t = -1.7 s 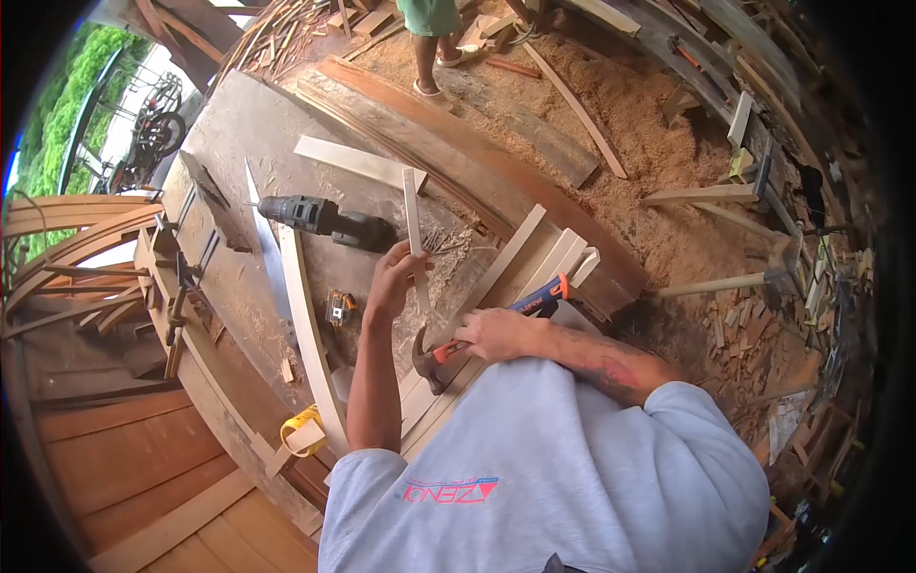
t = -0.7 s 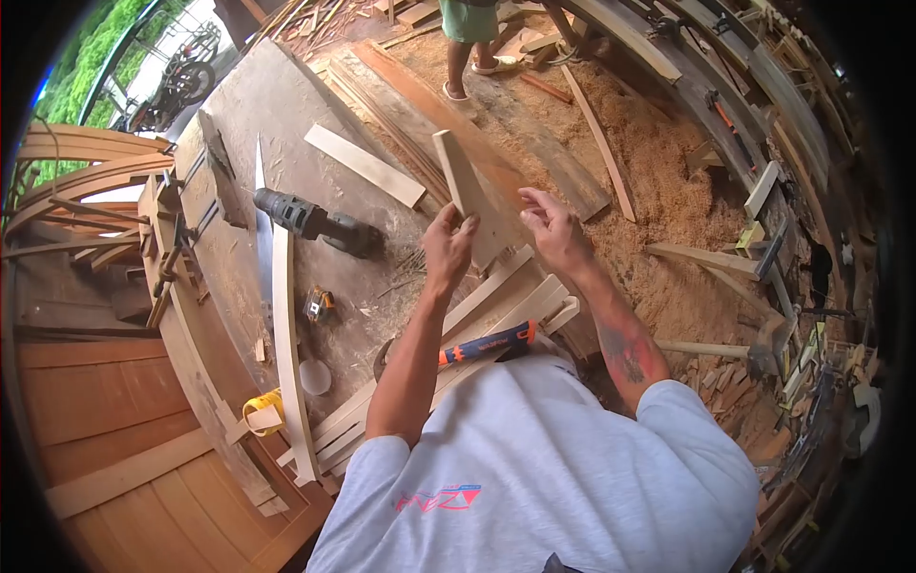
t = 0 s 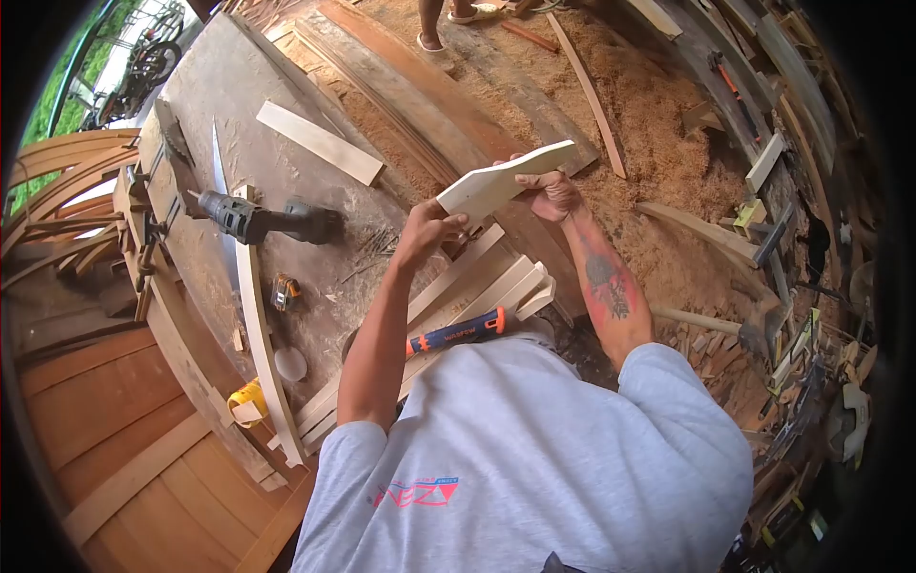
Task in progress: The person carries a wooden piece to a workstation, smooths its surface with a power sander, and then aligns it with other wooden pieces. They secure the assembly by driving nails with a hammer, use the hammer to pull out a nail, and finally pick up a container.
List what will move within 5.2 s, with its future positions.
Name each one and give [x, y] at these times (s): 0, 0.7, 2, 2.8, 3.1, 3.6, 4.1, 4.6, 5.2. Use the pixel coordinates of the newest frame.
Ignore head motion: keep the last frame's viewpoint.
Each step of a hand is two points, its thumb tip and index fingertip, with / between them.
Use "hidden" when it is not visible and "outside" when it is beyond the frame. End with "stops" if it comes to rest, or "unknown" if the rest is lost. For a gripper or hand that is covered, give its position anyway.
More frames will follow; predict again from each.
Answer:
orange and blue claw hammer: [426, 341] [426, 341] [426, 341] [466, 386] [536, 423] [589, 422] [578, 433] [589, 432] [550, 393]
tapered pale wooden piece: [501, 182] [507, 200] [515, 205] [518, 203] [521, 205] [525, 203] [527, 203] [519, 196] [512, 190]
left hand: [467, 216]/[467, 201] [464, 236]/[464, 214] [491, 254]/[481, 224] [491, 247]/[489, 219] [495, 249]/[492, 219] [491, 254]/[488, 225] [489, 254]/[488, 221] [485, 246]/[485, 215] [478, 241]/[479, 214]
right hand: [520, 174]/[509, 155] [514, 186]/[512, 186] [553, 207]/[560, 210] [478, 394]/[485, 391] [529, 438]/[524, 437] [589, 414]/[587, 413] [573, 424]/[572, 427] [591, 417]/[588, 420] [540, 382]/[546, 385]

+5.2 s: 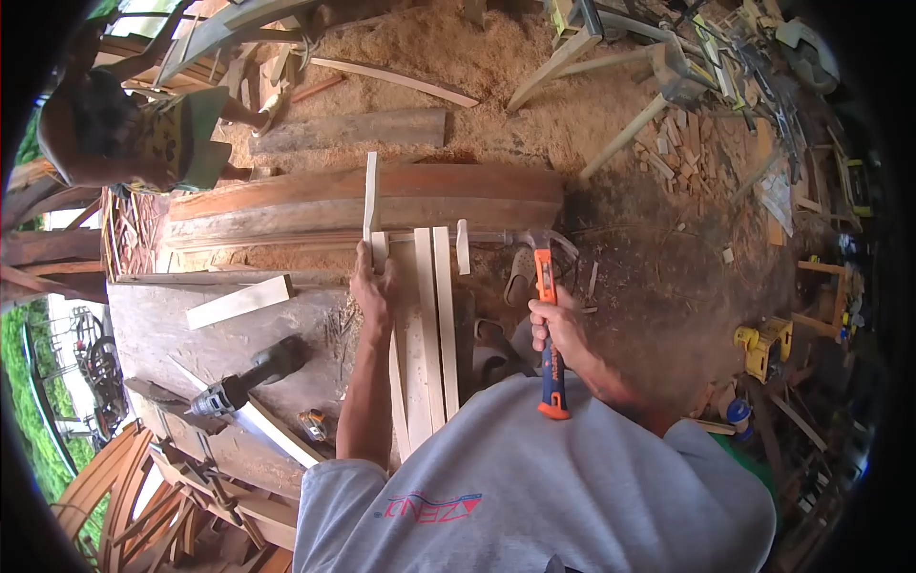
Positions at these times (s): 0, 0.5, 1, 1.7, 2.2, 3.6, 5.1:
orange and blue claw hammer: [548, 301] [554, 297] [561, 290] [549, 316] [597, 292] [533, 301] [515, 304]
right hand: [531, 301]/[541, 298] [540, 291]/[547, 290] [548, 281]/[554, 281] [537, 310]/[537, 304] [583, 281]/[590, 281] [515, 301]/[521, 294] [500, 306]/[505, 295]

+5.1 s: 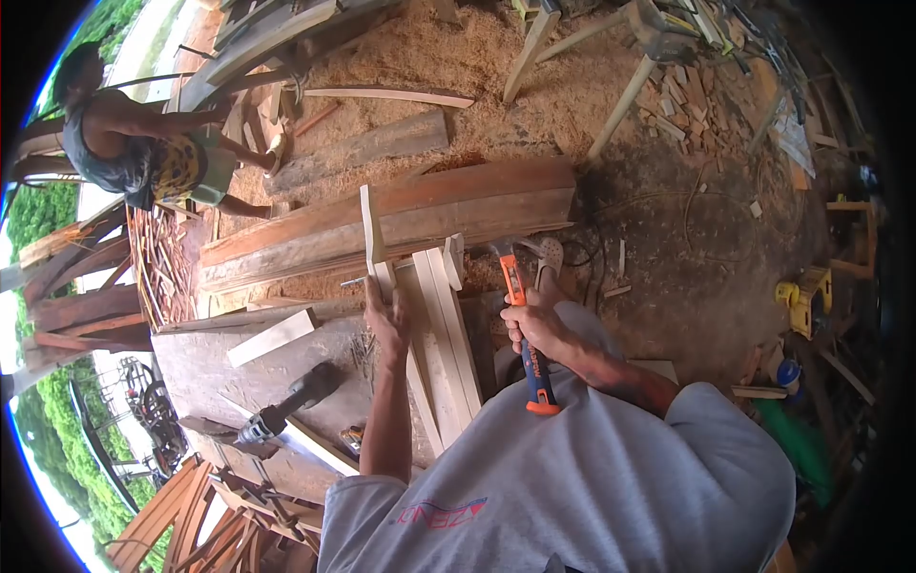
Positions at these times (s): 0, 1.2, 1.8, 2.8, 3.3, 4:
orange and blue claw hammer: [520, 307] [475, 228] [459, 212] [463, 214] [457, 226] [466, 223]
tapered pale wooden piece: [371, 232] [367, 239] [367, 235] [369, 257] [369, 257] [375, 287]
tapered pale wooden piece: [454, 261] [454, 222] [439, 214] [439, 199] [431, 200] [446, 216]
bundle of pale wooden slats: [437, 344] [438, 342] [433, 335] [440, 359] [448, 380] [436, 356]
left hand: [397, 288]/[372, 274] [401, 282]/[372, 262] [382, 275]/[377, 265] [425, 403]/[397, 396] [448, 443]/[434, 444] [347, 278]/[367, 288]
right hand: [504, 311]/[509, 300] [451, 196]/[453, 208] [431, 216]/[438, 207] [433, 219]/[435, 210] [425, 237]/[428, 223] [430, 213]/[443, 211]

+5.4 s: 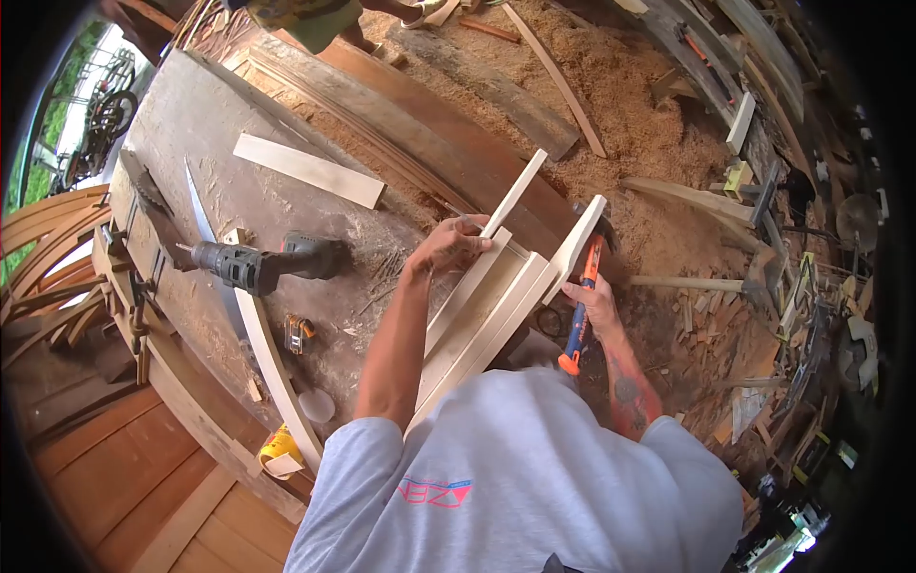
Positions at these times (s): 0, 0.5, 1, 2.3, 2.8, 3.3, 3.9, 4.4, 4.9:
orange and blue claw hammer: [587, 284] [577, 288] [577, 285] [602, 348] [583, 317] [576, 288] [586, 291] [597, 336] [604, 332]
tapered pale wooden piece: [512, 196] [513, 198] [515, 200] [524, 202] [521, 204] [526, 208] [472, 235] [485, 232] [485, 232]
tapered pale wooden piece: [574, 246] [572, 245] [574, 239] [545, 283] stops
bundle of pale wooden slats: [472, 322] [479, 314] [434, 349] [457, 319] [459, 317] [473, 321] [464, 321] stops
long thin metal rod: hidden [464, 217] [464, 217] [464, 217] [464, 217] [464, 217] [460, 216] [518, 250] [518, 250]
left hand: [490, 242]/[496, 220] [491, 239]/[490, 240] [547, 302]/[488, 230] [544, 299]/[512, 234] [546, 302]/[511, 236] [541, 281]/[471, 216] [451, 198]/[454, 204] [454, 206]/[451, 200] [471, 222]/[474, 221]
right hand: [566, 282]/[575, 274] [562, 280]/[561, 267] [560, 274]/[560, 266] [595, 341]/[596, 348] [575, 297]/[575, 305] [562, 278]/[570, 275] [572, 280]/[579, 276] [600, 346]/[599, 337] [606, 344]/[606, 336]

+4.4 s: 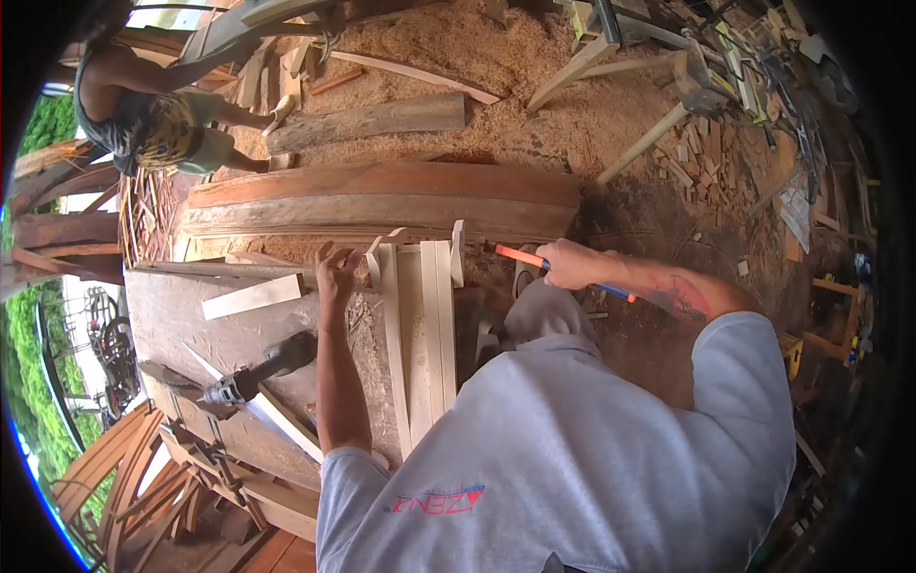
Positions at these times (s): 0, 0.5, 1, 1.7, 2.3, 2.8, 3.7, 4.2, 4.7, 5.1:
orange and blue claw hammer: [544, 264] [536, 258] [533, 286] [545, 259] [527, 285] [523, 284] [521, 274] [519, 263] [512, 261] [522, 263]
left hand: [356, 251]/[354, 247] [368, 255]/[371, 252] [376, 261]/[376, 250] [370, 264]/[377, 257] [369, 259]/[379, 256] [367, 256]/[382, 256] [388, 236]/[389, 232] [390, 240]/[390, 236] stops
right hand: [552, 271]/[549, 263] [543, 268]/[544, 260] [524, 304]/[538, 294] [556, 274]/[556, 267] [523, 306]/[539, 295] [513, 297]/[530, 283] [515, 278]/[517, 272] [509, 257]/[519, 244] [500, 256]/[506, 237] [512, 260]/[520, 237]

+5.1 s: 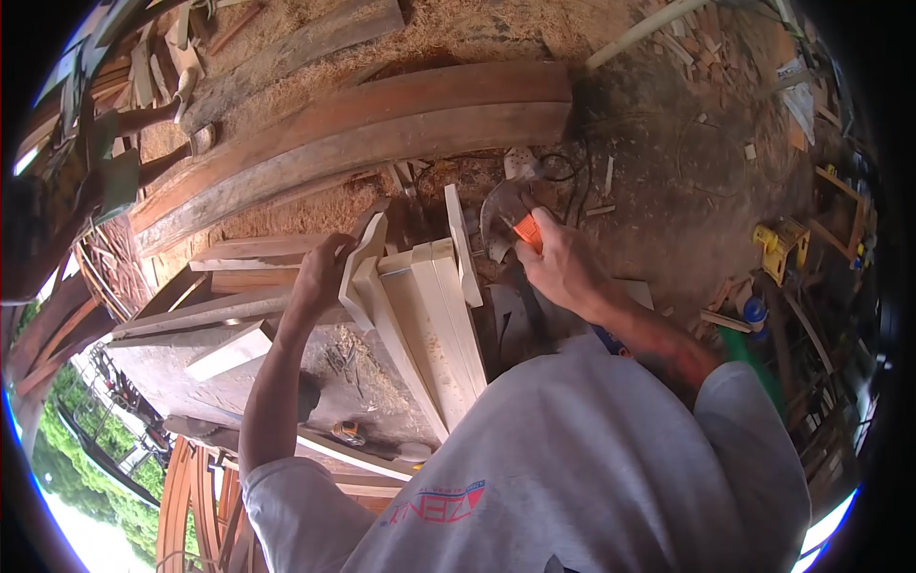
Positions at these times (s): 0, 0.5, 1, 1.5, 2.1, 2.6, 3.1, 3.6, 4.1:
orange and blue claw hammer: [540, 244] [526, 246] [528, 243] [519, 243] [520, 244] [514, 247] [534, 280] [528, 266] [526, 268]
tapered pale wooden piece: [359, 269] [361, 269] [360, 270] [364, 264] [367, 255] [364, 267] [382, 295] [384, 295] [382, 279]
long thin metal rod: [394, 271] [394, 270] [395, 271] [393, 276] [392, 282] [405, 286] stops
right hand: [526, 242]/[530, 203] [511, 249]/[522, 224] [510, 242]/[515, 207] [501, 244]/[506, 237] [496, 245]/[501, 241] [492, 241]/[496, 239] [526, 277]/[529, 272] [519, 264]/[520, 261] [505, 270]/[507, 269]

